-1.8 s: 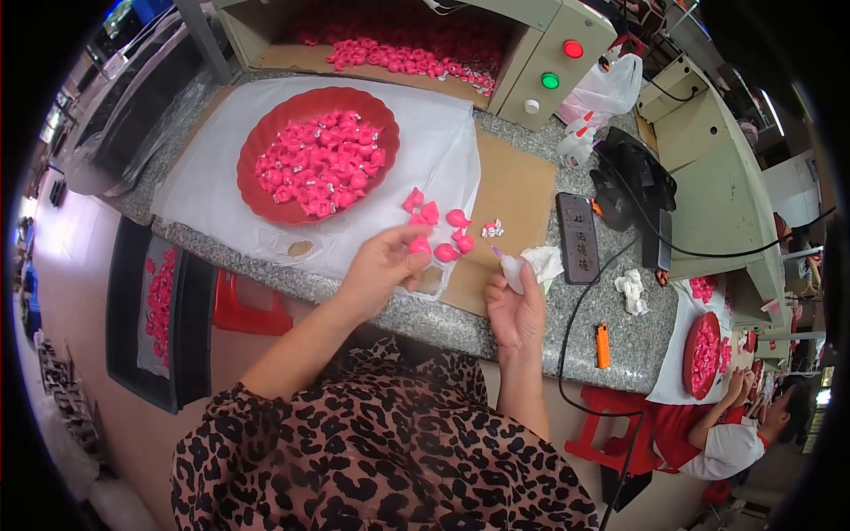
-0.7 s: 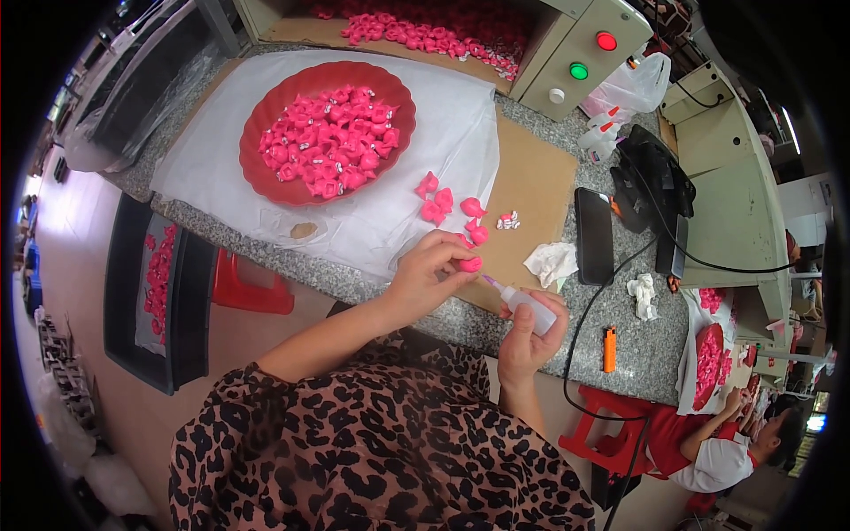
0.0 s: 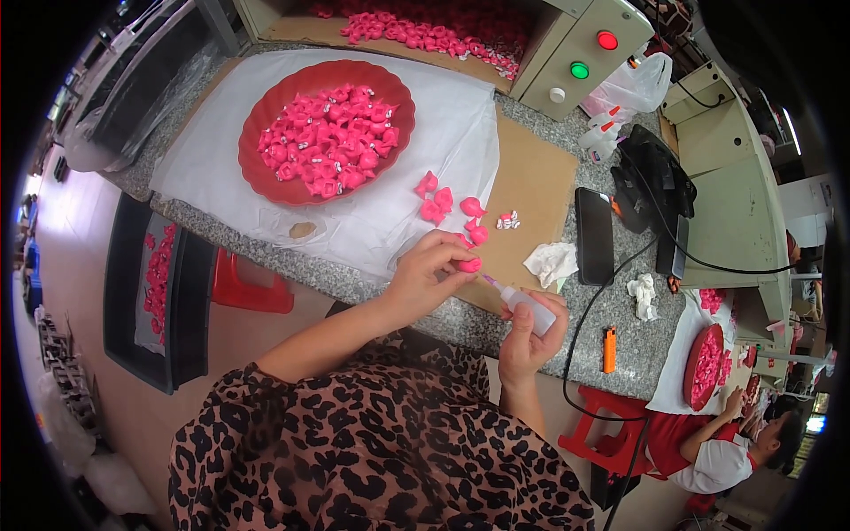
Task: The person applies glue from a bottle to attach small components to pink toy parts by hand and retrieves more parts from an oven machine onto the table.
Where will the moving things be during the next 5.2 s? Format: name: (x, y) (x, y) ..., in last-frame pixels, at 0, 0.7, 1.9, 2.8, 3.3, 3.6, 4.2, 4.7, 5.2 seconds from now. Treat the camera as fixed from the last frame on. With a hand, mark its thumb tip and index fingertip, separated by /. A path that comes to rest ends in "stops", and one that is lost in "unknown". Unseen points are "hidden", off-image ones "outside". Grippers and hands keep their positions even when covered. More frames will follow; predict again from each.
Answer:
small translucent glue bottle: (529, 309) (535, 306) (548, 285) (540, 281) (540, 281) (541, 286) (557, 283) (546, 282) (541, 230)
right hand: (525, 308)/(536, 298) (534, 302)/(541, 294) (551, 280)/(553, 273) (536, 274)/(541, 269) (533, 276)/(542, 269) (533, 281)/(543, 274) (561, 282)/(562, 274) (547, 277)/(546, 264) (520, 227)/(530, 237)

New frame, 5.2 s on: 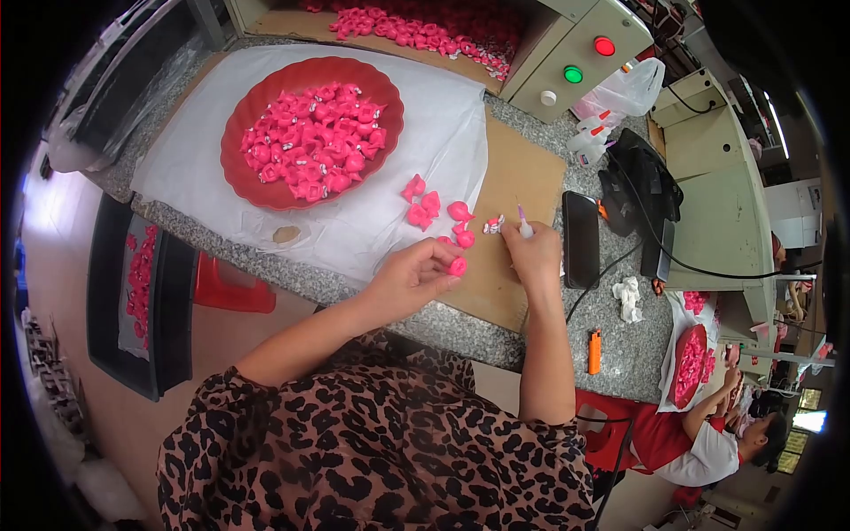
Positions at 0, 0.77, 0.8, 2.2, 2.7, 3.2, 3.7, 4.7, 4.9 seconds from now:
small translucent glue bottle: (527, 232) (530, 273) (526, 280) (502, 305) (493, 304) (491, 308) (493, 307) (488, 305) (498, 313)
pink toy part: (457, 267) (456, 280) (456, 279) (462, 286) (460, 285) (457, 286) (458, 284) (408, 214) (395, 198)
left hand: (457, 283)/(456, 267) (456, 285)/(467, 271) (456, 284)/(466, 270) (463, 294)/(470, 281) (471, 296)/(475, 296) (471, 297)/(474, 300) (468, 300)/(473, 292) (313, 148)/(301, 129) (396, 211)/(401, 200)
right hand: (506, 230)/(515, 239) (502, 265)/(503, 267) (496, 273)/(498, 274) (481, 294)/(476, 291) (474, 292)/(466, 291) (471, 296)/(465, 291) (476, 291)/(468, 290) (506, 292)/(491, 286) (511, 299)/(497, 290)

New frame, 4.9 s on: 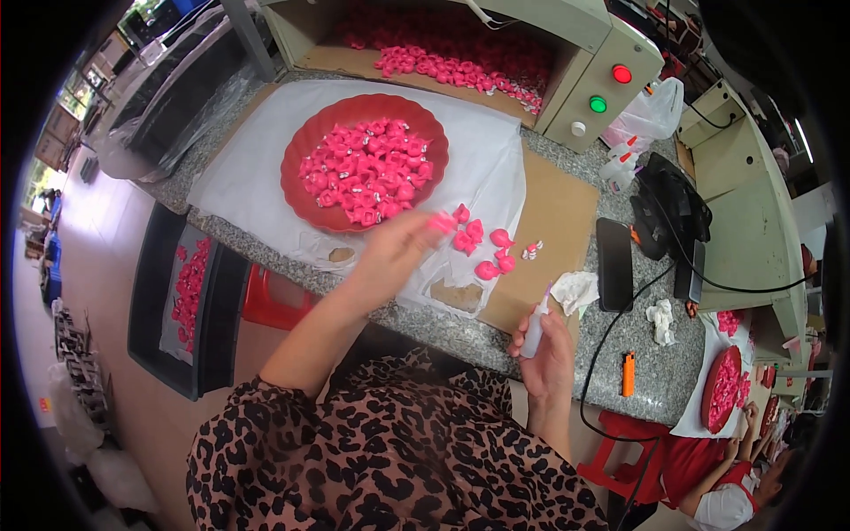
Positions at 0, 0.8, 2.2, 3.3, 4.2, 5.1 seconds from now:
small translucent glue bottle: (534, 332) (518, 337) (511, 328) (509, 323) (516, 329) (538, 311)
pink toy part: (440, 223) (490, 313) (484, 317) (477, 319) hidden hidden
pink toy part: (486, 269) (486, 269) (486, 269) (486, 269) (486, 269) (500, 304)
left hand: (440, 235)/(445, 226) (489, 324)/(490, 318) (479, 320)/(491, 321) (476, 321)/(492, 318) (373, 199)/(362, 177) (501, 322)/(506, 308)
right hand: (546, 318)/(533, 310) (517, 313)/(505, 315) (496, 319)/(493, 311) (488, 316)/(483, 311) (535, 308)/(513, 308) (553, 308)/(538, 298)

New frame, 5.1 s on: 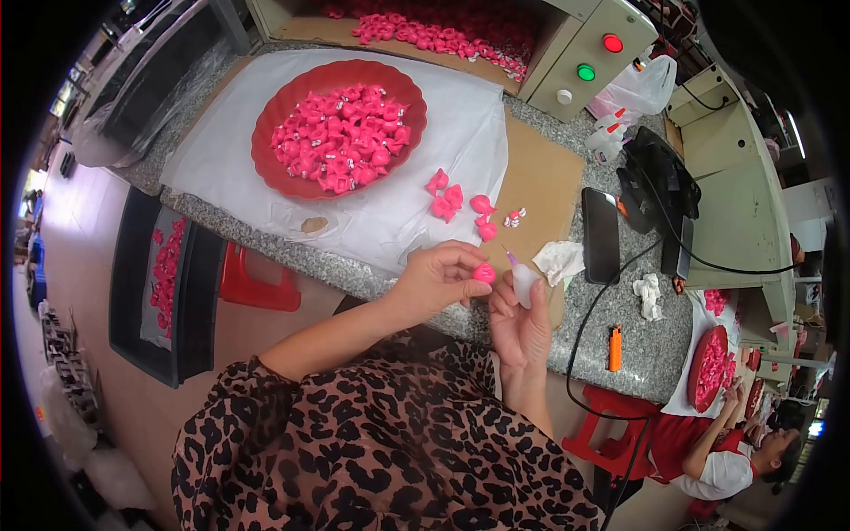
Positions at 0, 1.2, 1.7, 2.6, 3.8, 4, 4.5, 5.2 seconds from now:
small translucent glue bottle: (523, 283) (521, 307) (524, 306) (543, 292) (537, 294) (536, 295) (536, 298) (544, 297)
pink toy part: (483, 275) hidden hidden (468, 270) (469, 270) (468, 270) (467, 267) (464, 263)
right hand: (540, 281)/(523, 269) (507, 305)/(523, 296) (511, 302)/(526, 296) (539, 288)/(546, 284) unknown

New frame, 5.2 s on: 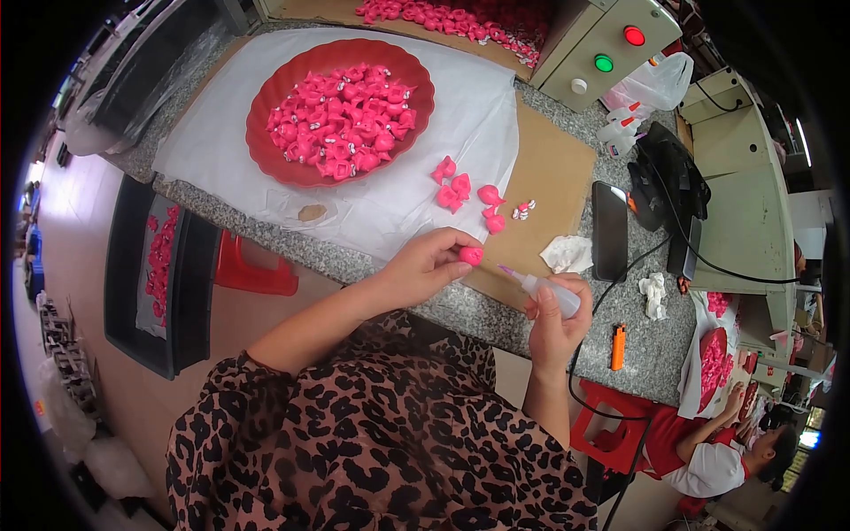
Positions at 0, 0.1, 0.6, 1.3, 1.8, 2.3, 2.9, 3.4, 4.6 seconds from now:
small translucent glue bottle: (552, 295) (549, 297) (540, 297) (531, 304) (537, 282) (551, 222) (561, 240) (521, 284) (497, 308)
pink toy part: (470, 255) (472, 257) (471, 256) (469, 256) (467, 257) (481, 263) (478, 263) (477, 263) (479, 273)
tiny white and pink component: hidden hidden hidden hidden hidden (519, 216) (530, 231) (490, 265) (489, 280)
right hand: (543, 290)/(552, 288) (544, 291)/(552, 289) (531, 293)/(543, 290) (519, 297)/(535, 294) (535, 290)/(540, 272) (535, 221)/(540, 219) (530, 236)/(532, 239) (500, 273)/(496, 269) (500, 278)/(487, 277)

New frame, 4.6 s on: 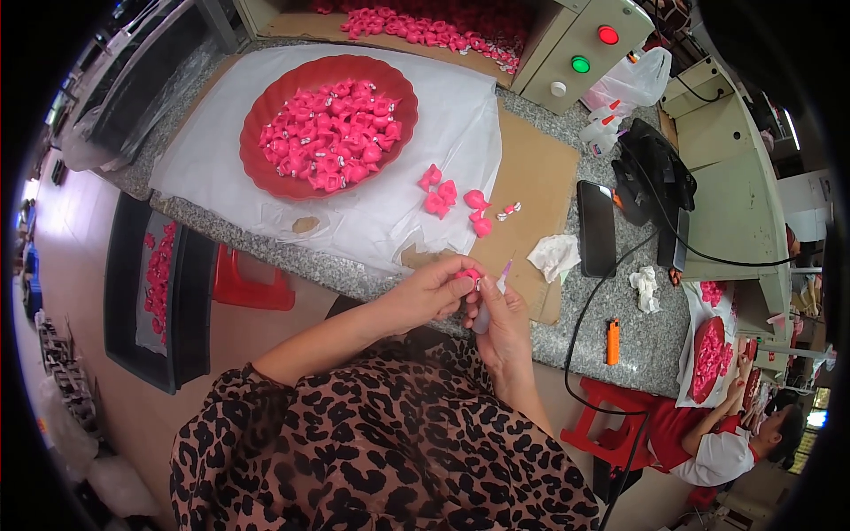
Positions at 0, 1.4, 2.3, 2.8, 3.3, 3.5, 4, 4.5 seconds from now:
small translucent glue bottle: (487, 309) (504, 306) (507, 298) (502, 290) (496, 282) (521, 281) (543, 295) (523, 301)
pink toy part: (436, 204) (436, 204) (437, 201) (471, 280) (469, 264) (468, 256) stops
left hand: (474, 283)/(487, 285) (453, 256)/(473, 276) (449, 214)/(423, 204) (468, 282)/(480, 275) (479, 275)/(494, 260) (472, 266)/(482, 250) (469, 265)/(474, 248) (466, 266)/(470, 249)
right hand: (489, 280)/(476, 280) (526, 276)/(493, 282) (527, 282)/(509, 279) unknown

